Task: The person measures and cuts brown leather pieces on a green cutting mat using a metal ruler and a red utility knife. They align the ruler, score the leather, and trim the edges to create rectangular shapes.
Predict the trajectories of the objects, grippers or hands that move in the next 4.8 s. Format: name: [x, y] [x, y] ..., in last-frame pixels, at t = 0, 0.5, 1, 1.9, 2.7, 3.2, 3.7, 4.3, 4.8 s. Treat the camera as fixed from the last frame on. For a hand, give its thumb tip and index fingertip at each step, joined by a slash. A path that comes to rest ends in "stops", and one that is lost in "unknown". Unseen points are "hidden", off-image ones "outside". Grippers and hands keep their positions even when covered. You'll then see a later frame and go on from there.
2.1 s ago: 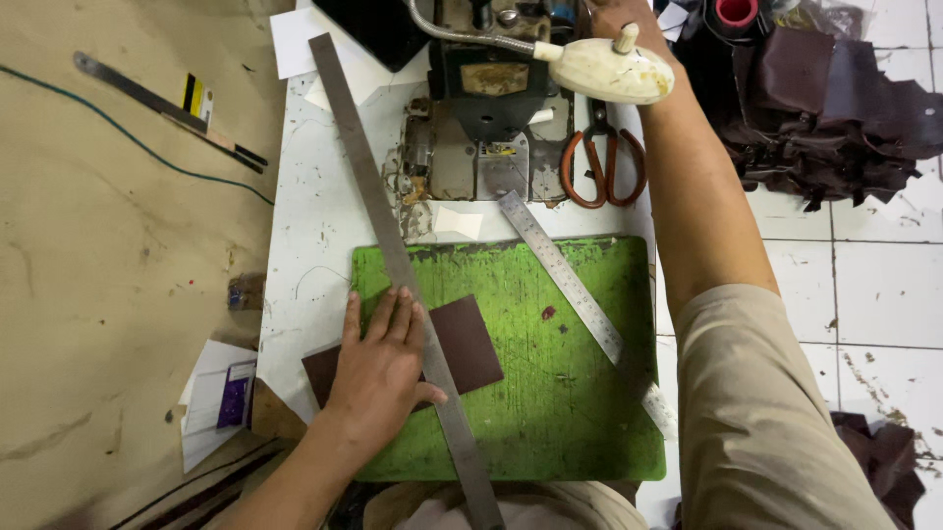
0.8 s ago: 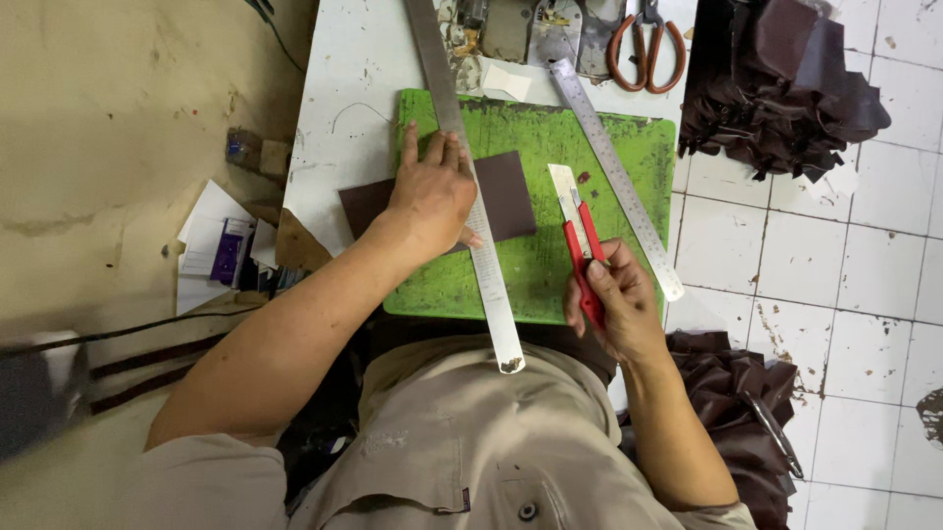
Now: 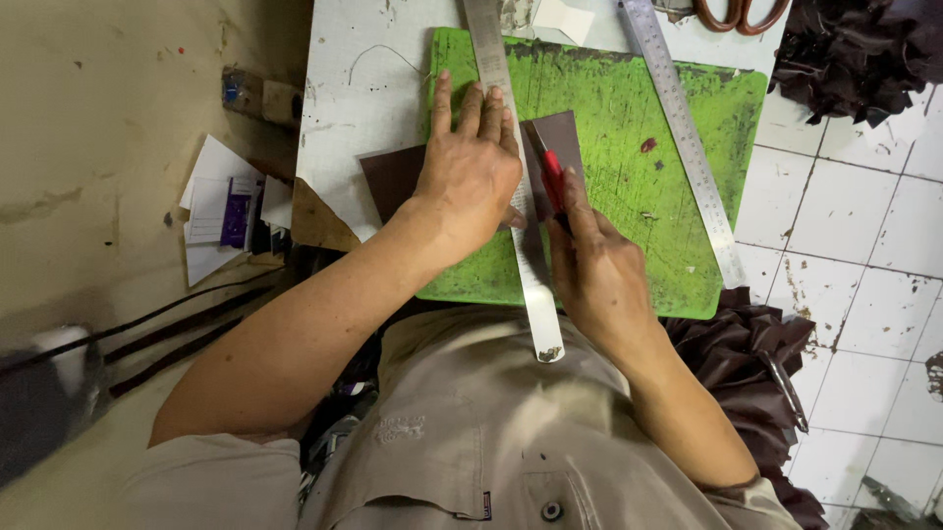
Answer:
red utility knife: [553, 177] [547, 173] [566, 272] [552, 172] [617, 314] [549, 316] [604, 332] [589, 321] [699, 235]
long steel ruler: [507, 132] [507, 132] [507, 132] [507, 132] [507, 132] [501, 101] [510, 145] [498, 137] [480, 129]
brown leather sheet: [474, 174] [474, 174] [474, 174] [474, 174] [474, 174] [443, 196] [477, 188] [491, 170] [489, 168]
small brown leather rectangle: hidden hidden hidden hidden [577, 165] outside stops
left hand: [526, 230]/[509, 110] [526, 228]/[510, 111] [527, 228]/[509, 114] [530, 228]/[510, 112] [571, 138]/[562, 128] [468, 149]/[431, 103] [480, 130]/[480, 124] [474, 126]/[471, 124] [517, 252]/[498, 150]
right hand: [551, 231]/[569, 169] [549, 222]/[560, 166] [568, 331]/[580, 269] [555, 220]/[561, 162] [583, 335]/[611, 345] [536, 343]/[558, 300] [560, 347]/[564, 318] [547, 345]/[551, 312] [687, 262]/[704, 240]

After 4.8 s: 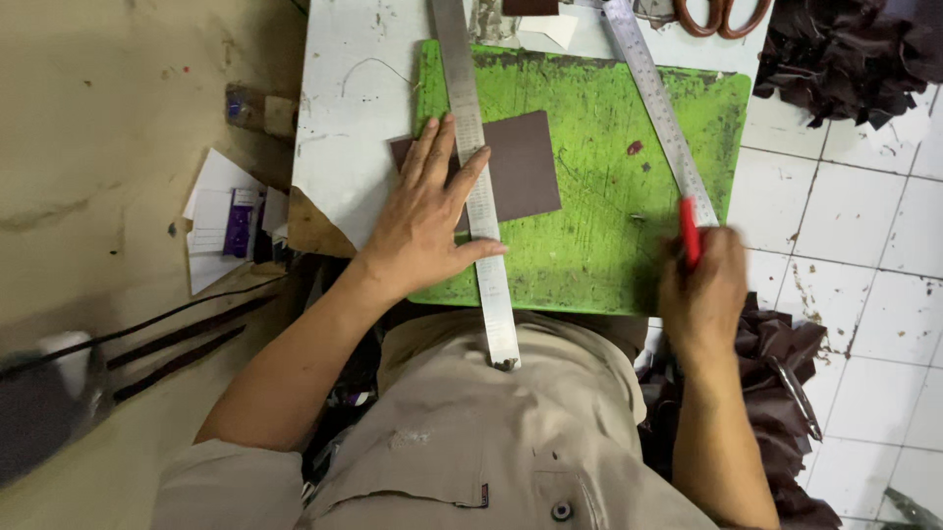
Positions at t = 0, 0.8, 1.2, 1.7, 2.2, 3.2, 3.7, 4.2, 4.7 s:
red utility knife: [690, 236] [735, 155] [722, 135] [724, 131] [724, 130] [736, 56] [721, 55] [724, 55] [745, 73]
short steel ruler: [665, 125] [619, 195] [618, 185] [621, 184] [622, 185] [618, 121] [607, 122] [605, 124] [623, 138]
left hand: [505, 254]/[484, 155] [490, 282]/[487, 149] [495, 277]/[483, 138] stops
right hand: [679, 263]/[694, 241] [714, 181]/[764, 191] [704, 161]/[758, 166] [710, 161]/[732, 160] [710, 160]/[733, 159] [717, 93]/[772, 92] [704, 93]/[744, 91] [705, 92]/[732, 87] [721, 109]/[776, 111]

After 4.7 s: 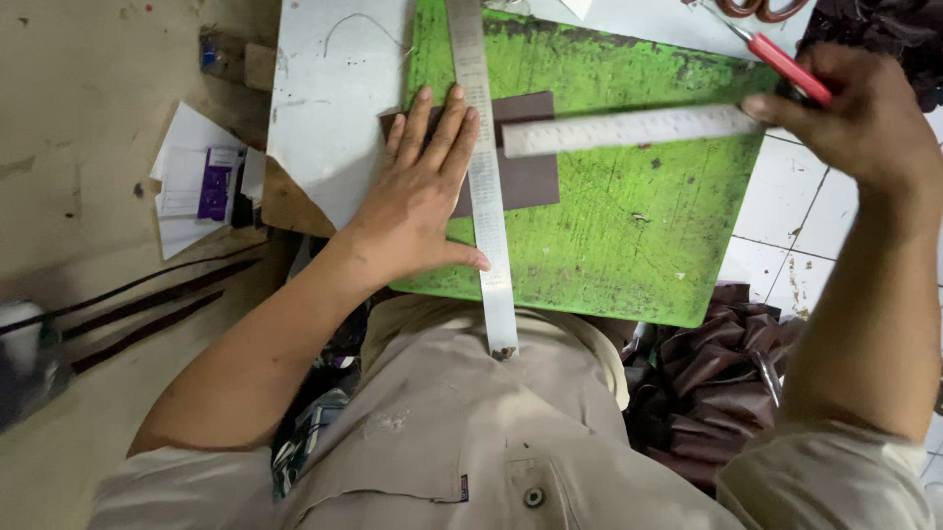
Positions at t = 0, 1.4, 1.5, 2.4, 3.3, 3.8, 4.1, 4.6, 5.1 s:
red utility knife: [782, 65] [744, 139] [744, 140] [580, 203] [504, 194] [549, 245] [514, 157] [519, 269] [600, 321]
short steel ruler: [637, 128] [621, 192] [622, 192] [668, 171] stops
left hand: [486, 271]/[476, 113] [484, 273]/[472, 114] [483, 271]/[472, 112] [489, 227]/[475, 118] [487, 225]/[479, 117] [493, 231]/[479, 112] [474, 213]/[478, 114] [493, 221]/[480, 114] [549, 106]/[550, 94]
right hand: [749, 103]/[810, 113] [721, 171]/[767, 178] [723, 173]/[771, 181] [563, 258]/[594, 194] [498, 241]/[511, 174] [543, 300]/[563, 237] [510, 207]/[520, 141] [518, 326]/[533, 263] [560, 342]/[588, 357]

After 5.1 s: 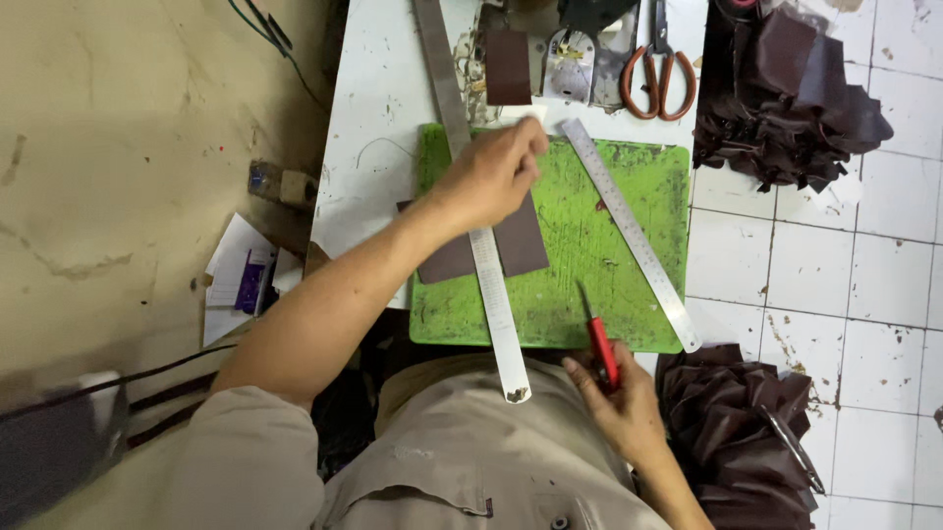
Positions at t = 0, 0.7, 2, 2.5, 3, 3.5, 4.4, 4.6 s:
red utility knife: [600, 343] [575, 357] [587, 340] [751, 249] [701, 198] [681, 198] [673, 196] [672, 196]
long steel ruler: [467, 180] [467, 180] [485, 202] stops
short steel ruler: [629, 230] [629, 230] [629, 230] [653, 204] [615, 257] [600, 256] stops
brown leather sheet: [445, 240] [445, 240] [504, 224] stops
small brown leather rectangle: [519, 234] hidden [556, 98] hidden hidden hidden hidden hidden
right hand: [569, 366]/[596, 377] [550, 380]/[568, 379] [585, 357]/[573, 323] [700, 265]/[723, 272] [680, 235]/[712, 230] [666, 230]/[688, 224] [658, 230]/[698, 225] [657, 230]/[697, 226]

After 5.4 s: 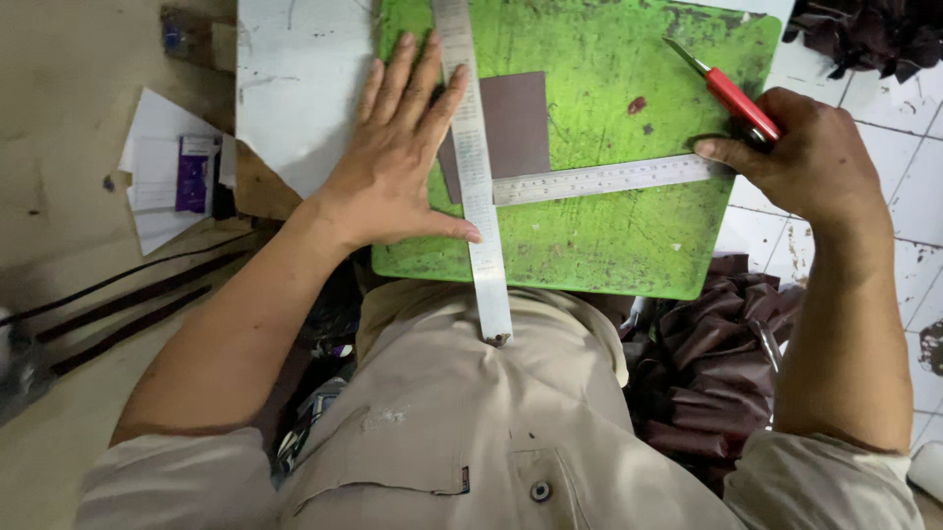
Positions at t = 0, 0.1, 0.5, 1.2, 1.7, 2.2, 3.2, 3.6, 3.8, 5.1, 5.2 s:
red utility knife: [735, 100] [736, 97] [783, 44] outside outside outside outside [762, 64] [756, 94] [734, 99] [735, 96]
short steel ruler: [616, 177] [616, 176] [632, 129] [617, 86] [619, 85] [618, 86] [618, 86] [623, 148] [621, 170] [610, 173] [610, 171]
right hand: [701, 146]/[755, 146] [704, 146]/[748, 141] [732, 97]/[789, 94] [707, 54]/[783, 51] [713, 52]/[781, 51] [712, 52]/[775, 48] [709, 54]/[772, 47] [720, 116]/[767, 112] [714, 141]/[761, 142] [702, 142]/[756, 145] [701, 142]/[754, 144]

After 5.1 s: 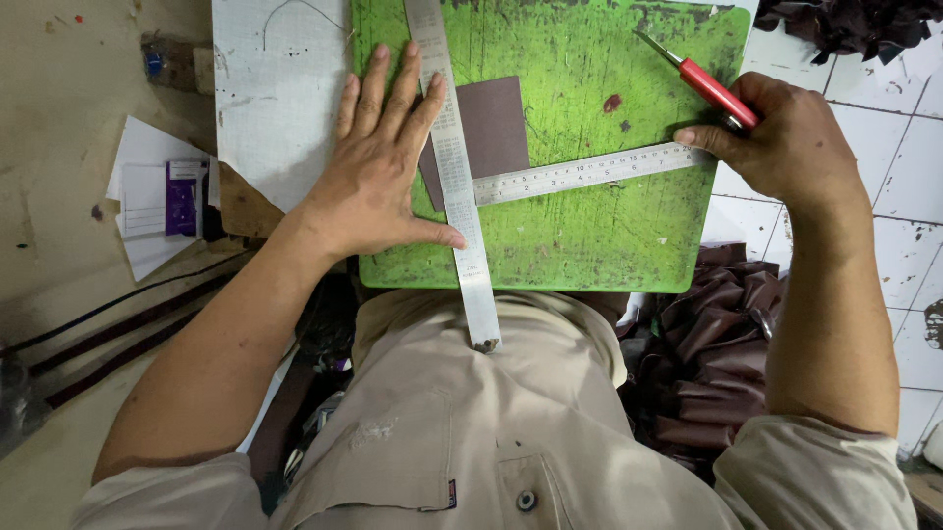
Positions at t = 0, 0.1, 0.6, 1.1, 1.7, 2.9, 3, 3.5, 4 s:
red utility knife: [710, 90] [711, 87] [722, 73] outside outside [751, 187] [740, 194] [572, 210] [477, 145]
long steel ruler: [442, 103] [441, 101] [438, 103] [439, 98] [440, 98] [430, 87] stops
short steel ruler: [594, 171] [594, 169] [604, 161] [598, 81] [589, 83] [652, 104] [649, 106] [645, 132] [645, 132]
left hand: [465, 252]/[439, 75] [466, 251]/[439, 75] [467, 246]/[438, 74] [467, 247]/[441, 75] [466, 248]/[439, 70] [461, 239]/[439, 75] [461, 218]/[440, 75] [455, 198]/[437, 93] [454, 201]/[435, 95]
right hand: [682, 135]/[736, 134] [681, 134]/[734, 133] [694, 117]/[742, 115] [689, 43]/[733, 30] [680, 45]/[744, 37] [704, 205]/[725, 232] [696, 214]/[713, 237] [543, 258]/[585, 191] [480, 201]/[491, 130]

